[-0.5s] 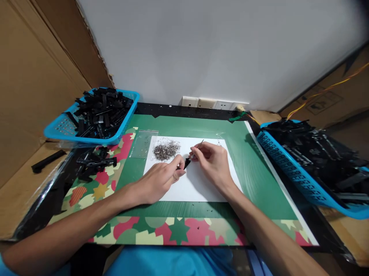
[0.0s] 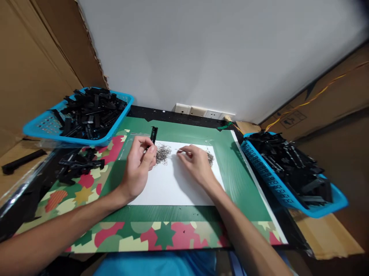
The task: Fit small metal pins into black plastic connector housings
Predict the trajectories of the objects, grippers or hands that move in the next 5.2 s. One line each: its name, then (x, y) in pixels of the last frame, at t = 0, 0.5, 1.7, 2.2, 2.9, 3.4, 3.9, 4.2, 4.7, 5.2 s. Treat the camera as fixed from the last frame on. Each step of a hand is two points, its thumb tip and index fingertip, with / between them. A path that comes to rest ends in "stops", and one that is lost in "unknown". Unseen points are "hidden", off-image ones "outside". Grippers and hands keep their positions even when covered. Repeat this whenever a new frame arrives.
black plastic connector housing: (153, 140) (145, 139) (161, 147) (161, 149) (167, 151) (166, 150) (163, 149) (166, 149) (169, 152) (171, 154)
thin metal rod tool: (184, 153) (174, 155) (174, 158) (173, 159) (177, 161) (184, 158) (175, 164) (177, 162) (182, 170) (175, 179)
left hand: (155, 147)/(152, 148) (153, 150)/(153, 149) (166, 156)/(165, 160) (167, 157)/(167, 161) (169, 163)/(170, 164) (169, 160)/(170, 165) (169, 158)/(167, 163) (167, 159)/(170, 163) (167, 165)/(163, 159) (165, 169)/(163, 164)
right hand: (182, 153)/(178, 153) (172, 155)/(170, 156) (168, 159)/(168, 160) (170, 158)/(168, 158) (173, 161)/(171, 163) (176, 159)/(177, 161) (172, 163)/(167, 159) (174, 162)/(168, 160) (178, 162)/(174, 163) (176, 169)/(169, 171)

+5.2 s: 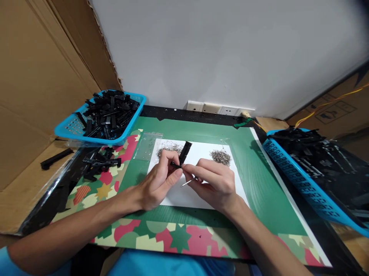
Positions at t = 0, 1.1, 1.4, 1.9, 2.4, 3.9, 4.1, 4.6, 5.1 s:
black plastic connector housing: (184, 154) (185, 156) (186, 160) (193, 159) (191, 165) (185, 169) (193, 166) (197, 171) outside
thin metal rod tool: (189, 181) (193, 180) (193, 178) (197, 170) (195, 159) (191, 158) (209, 147) (204, 173) outside
left hand: (178, 170)/(176, 165) (177, 165)/(171, 164) (177, 160)/(172, 163) (185, 165)/(186, 156) (182, 169)/(185, 163) (182, 174)/(184, 173) (182, 170)/(185, 166) unknown
right hand: (190, 170)/(183, 172) (191, 167)/(183, 165) (191, 166)/(184, 166) (199, 161)/(193, 163) (202, 159)/(193, 156) (187, 162)/(188, 172) (203, 150)/(200, 153) (208, 169)/(205, 169) outside

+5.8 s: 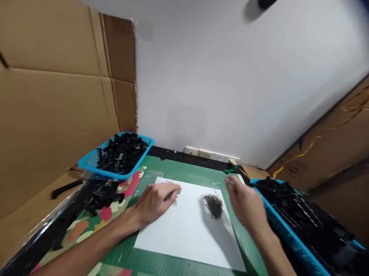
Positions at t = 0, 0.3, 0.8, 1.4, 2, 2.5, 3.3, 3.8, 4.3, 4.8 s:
black plastic connector housing: hidden hidden hidden hidden (144, 143) (170, 178) (173, 185) (175, 187) (175, 186) (173, 184)
thin metal rod tool: (272, 203) (243, 199) (200, 193) hidden hidden (186, 196) (186, 198) (185, 199) (188, 191) (187, 194)
left hand: (173, 190)/(180, 189) (135, 150)/(134, 149) (142, 148)/(139, 144) (137, 144)/(133, 142) (143, 149)/(140, 147) (172, 187)/(169, 178) (170, 194)/(170, 188) (174, 201)/(179, 199) (176, 200)/(179, 196) (174, 195)/(172, 196)
right hand: (231, 181)/(228, 182) (210, 191)/(207, 195) (204, 196)/(199, 197) (183, 194)/(183, 195) (185, 201)/(182, 203) (184, 200)/(181, 199) (186, 202)/(183, 202) (185, 204)/(183, 207) (183, 192)/(185, 196) (176, 196)/(175, 198)

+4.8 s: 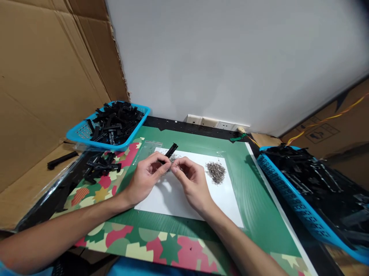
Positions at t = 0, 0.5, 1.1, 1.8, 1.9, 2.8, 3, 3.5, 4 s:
black plastic connector housing: (170, 153) (168, 151) (165, 149) (174, 160) (174, 158) (175, 161) (176, 159) (174, 160) (174, 160)
thin metal rod tool: (185, 163) (184, 166) (169, 177) (178, 169) (177, 168) (181, 171) (194, 171) (186, 192) (186, 191)
left hand: (170, 164)/(169, 166) (168, 160)/(170, 161) (165, 158)/(168, 159) (174, 170)/(174, 170) (173, 169)/(173, 170) (172, 173)/(177, 172) (172, 170)/(175, 165) (173, 174)/(164, 160) (175, 176)/(164, 160)
right hand: (172, 166)/(171, 168) (178, 167)/(176, 170) (171, 179)/(167, 181) (181, 167)/(176, 169) (180, 167)/(175, 168) (183, 171)/(180, 172) (188, 166)/(186, 166) (180, 172)/(176, 173) (178, 173)/(174, 172)

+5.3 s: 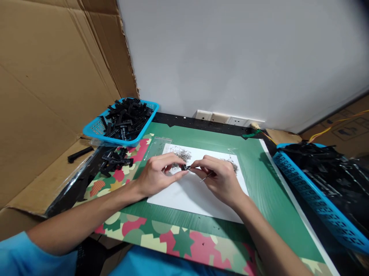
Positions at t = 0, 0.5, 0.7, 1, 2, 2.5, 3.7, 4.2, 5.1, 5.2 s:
black plastic connector housing: (186, 167) (193, 173) (193, 174) (188, 176) (187, 176) (187, 176) (198, 174) (193, 176) stops
thin metal rod tool: (204, 179) (199, 162) (202, 163) (196, 160) (194, 165) (193, 165) (202, 170) (202, 168) (201, 164) (203, 164)
left hand: (186, 172)/(187, 165) (187, 180)/(188, 176) (186, 181)/(188, 177) (184, 179)/(184, 182) (184, 178)/(185, 182) (184, 178)/(185, 182) (184, 176)/(189, 170) (185, 178)/(188, 173) (185, 179)/(188, 174) (184, 180)/(188, 176)
right hand: (194, 167)/(192, 168) (209, 161)/(197, 157) (203, 162)/(198, 162) (188, 165)/(189, 167) (187, 167)/(188, 174) (187, 168)/(187, 173) (201, 174)/(201, 174) (197, 173)/(197, 178) (209, 164)/(204, 168) (209, 163)/(205, 167)

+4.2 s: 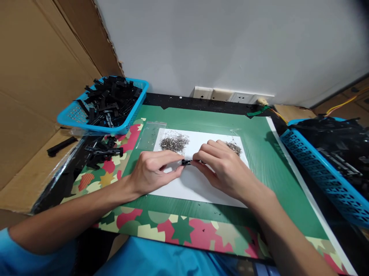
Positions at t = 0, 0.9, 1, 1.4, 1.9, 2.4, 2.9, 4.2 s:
black plastic connector housing: (190, 163) (194, 162) (193, 162) (189, 163) (188, 164) (194, 160) (163, 134) (178, 138)
thin metal rod tool: (200, 153) (200, 149) (202, 148) (193, 153) (194, 154) (202, 148) (191, 148) (189, 147)
left hand: (181, 166)/(185, 159) (182, 167)/(186, 161) (181, 167)/(186, 162) (182, 167)/(184, 166) (181, 168)/(183, 168) (184, 167)/(185, 162) (170, 138)/(168, 132) (182, 152)/(183, 152)
right hand: (195, 159)/(195, 164) (209, 149)/(203, 153) (209, 148)/(204, 152) (188, 150)/(195, 152) (188, 152)/(192, 156) (204, 143)/(205, 144) (187, 151)/(188, 152) (184, 149)/(185, 151)

